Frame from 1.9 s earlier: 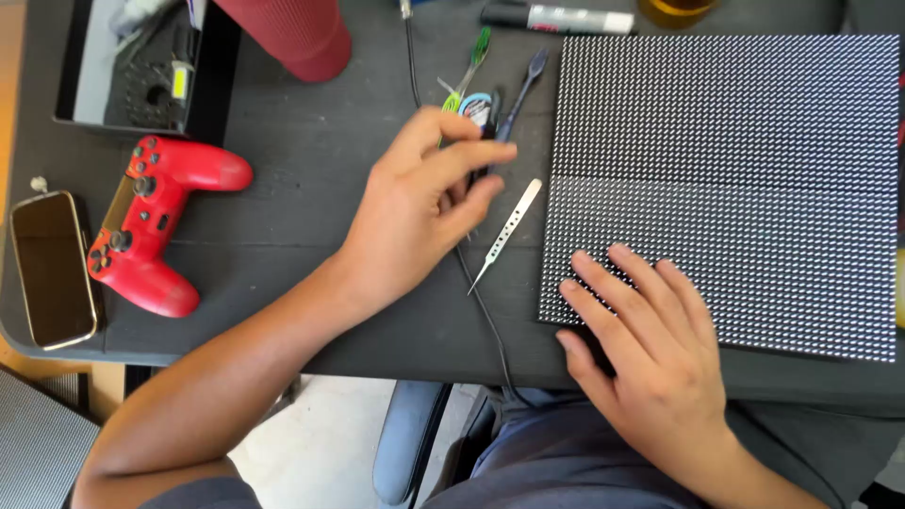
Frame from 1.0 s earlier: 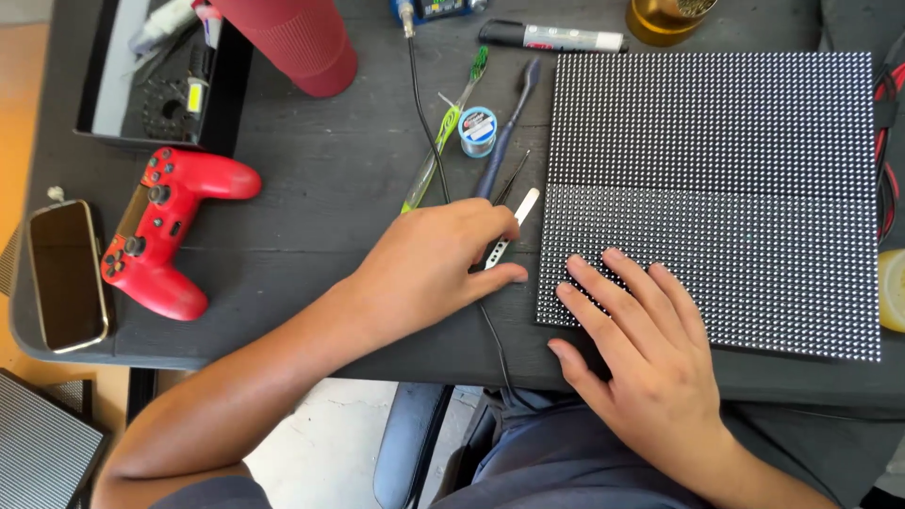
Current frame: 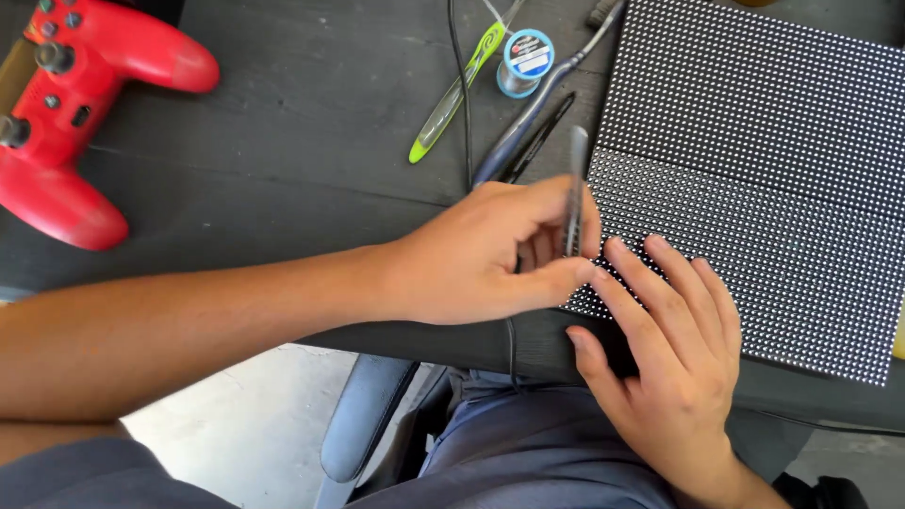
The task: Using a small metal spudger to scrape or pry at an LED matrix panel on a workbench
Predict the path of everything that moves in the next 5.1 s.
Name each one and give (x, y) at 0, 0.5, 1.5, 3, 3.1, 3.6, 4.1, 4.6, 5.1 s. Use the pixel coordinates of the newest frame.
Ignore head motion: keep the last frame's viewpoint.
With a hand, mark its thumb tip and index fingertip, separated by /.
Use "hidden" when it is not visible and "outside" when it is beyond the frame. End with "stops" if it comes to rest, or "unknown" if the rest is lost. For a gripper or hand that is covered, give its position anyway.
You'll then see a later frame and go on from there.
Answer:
silver perforated metal tweezers: (574, 212) (534, 215) (503, 237) stops
left hand: (584, 268)/(584, 251) (533, 271)/(538, 258) (503, 271)/(496, 263) (493, 266)/(495, 262) stops
right hand: (580, 324)/(593, 272) (559, 308)/(575, 264) (549, 312)/(568, 268) stops

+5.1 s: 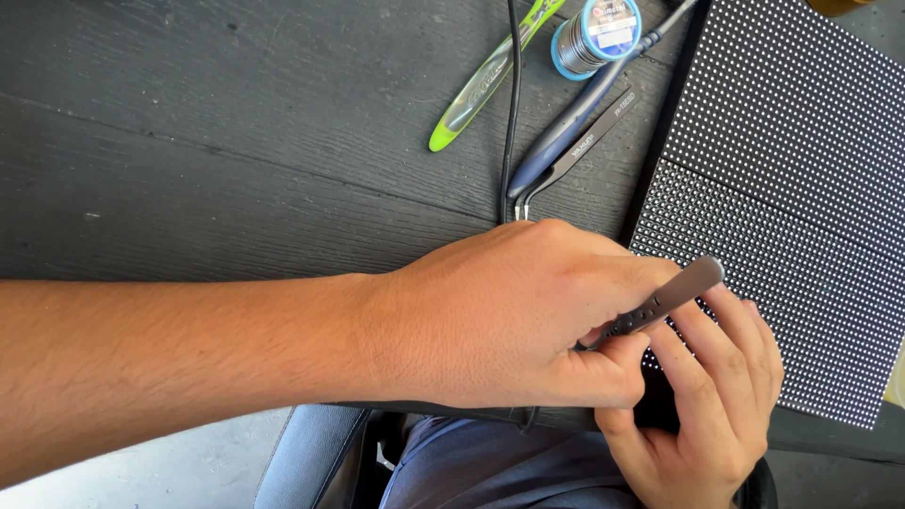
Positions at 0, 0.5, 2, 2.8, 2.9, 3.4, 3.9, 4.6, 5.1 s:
left hand: (617, 338)/(608, 334) (617, 342)/(616, 334) (619, 340)/(610, 335) (621, 341)/(613, 336) (617, 342)/(612, 333) (617, 342)/(620, 337) (623, 342)/(622, 335) (642, 339)/(637, 329) (658, 341)/(633, 326)
right hand: (620, 367)/(652, 326) (616, 369)/(651, 325) (615, 368)/(652, 326) (617, 367)/(651, 323) (618, 366)/(651, 325) (620, 370)/(652, 323) (621, 372)/(655, 321) (633, 372)/(661, 317) (637, 380)/(667, 315)

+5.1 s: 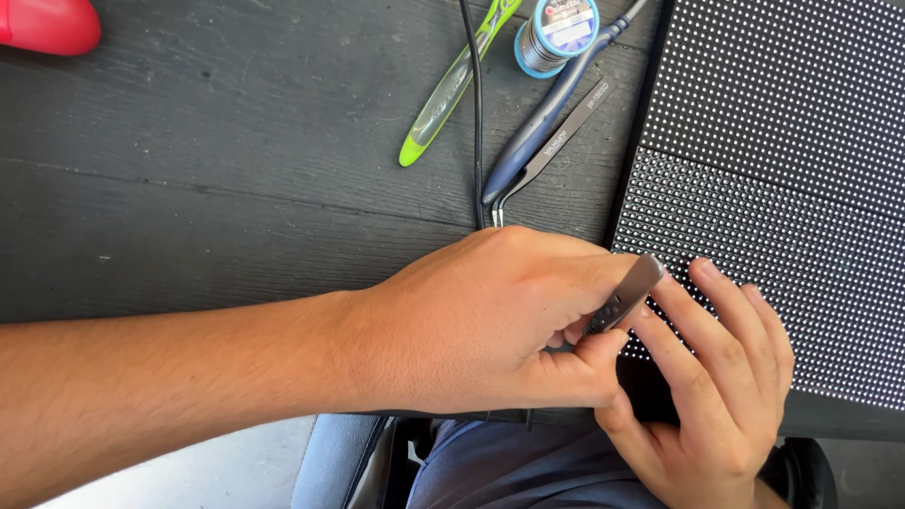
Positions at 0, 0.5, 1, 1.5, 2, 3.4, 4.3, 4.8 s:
silver perforated metal tweezers: (618, 301) (621, 302) (635, 317) (697, 273) (713, 273) (713, 282) (721, 274) (729, 276)
left hand: (604, 341)/(576, 328) (607, 338)/(578, 325) (646, 368)/(648, 354) (758, 317)/(733, 308) (704, 320)/(731, 268) (702, 321)/(736, 275) (717, 320)/(733, 277) (730, 320)/(740, 280)
right hand: (611, 377)/(639, 309) (615, 387)/(639, 304) (625, 383)/(647, 313) (644, 405)/(655, 394) (694, 378)/(732, 347) (726, 349)/(739, 312) (708, 349)/(731, 313) (723, 356)/(740, 310)

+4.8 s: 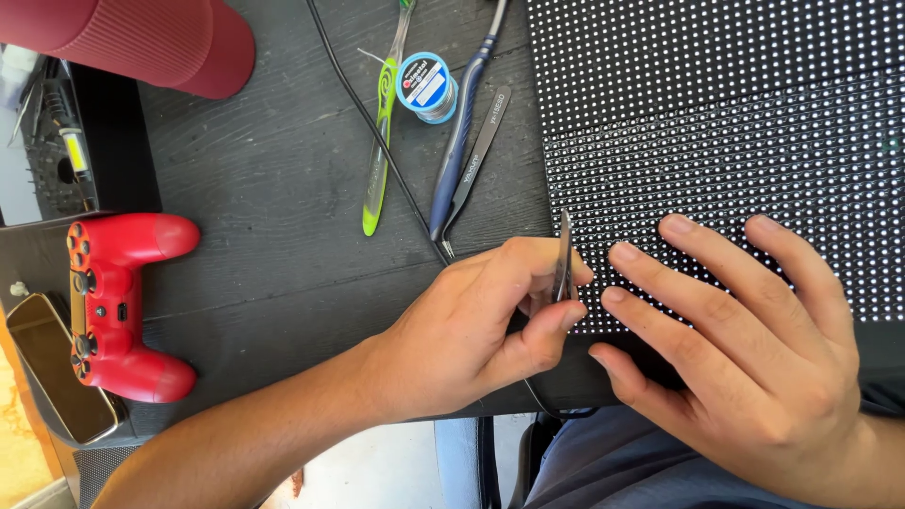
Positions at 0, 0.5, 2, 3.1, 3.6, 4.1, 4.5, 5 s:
silver perforated metal tweezers: (566, 271) (570, 275) (572, 283) (568, 281) (572, 283) stops
left hand: (573, 313)/(582, 271) (581, 315)/(584, 278) (581, 318)/(590, 285) (580, 318)/(589, 287) (585, 321)/(592, 293) stops

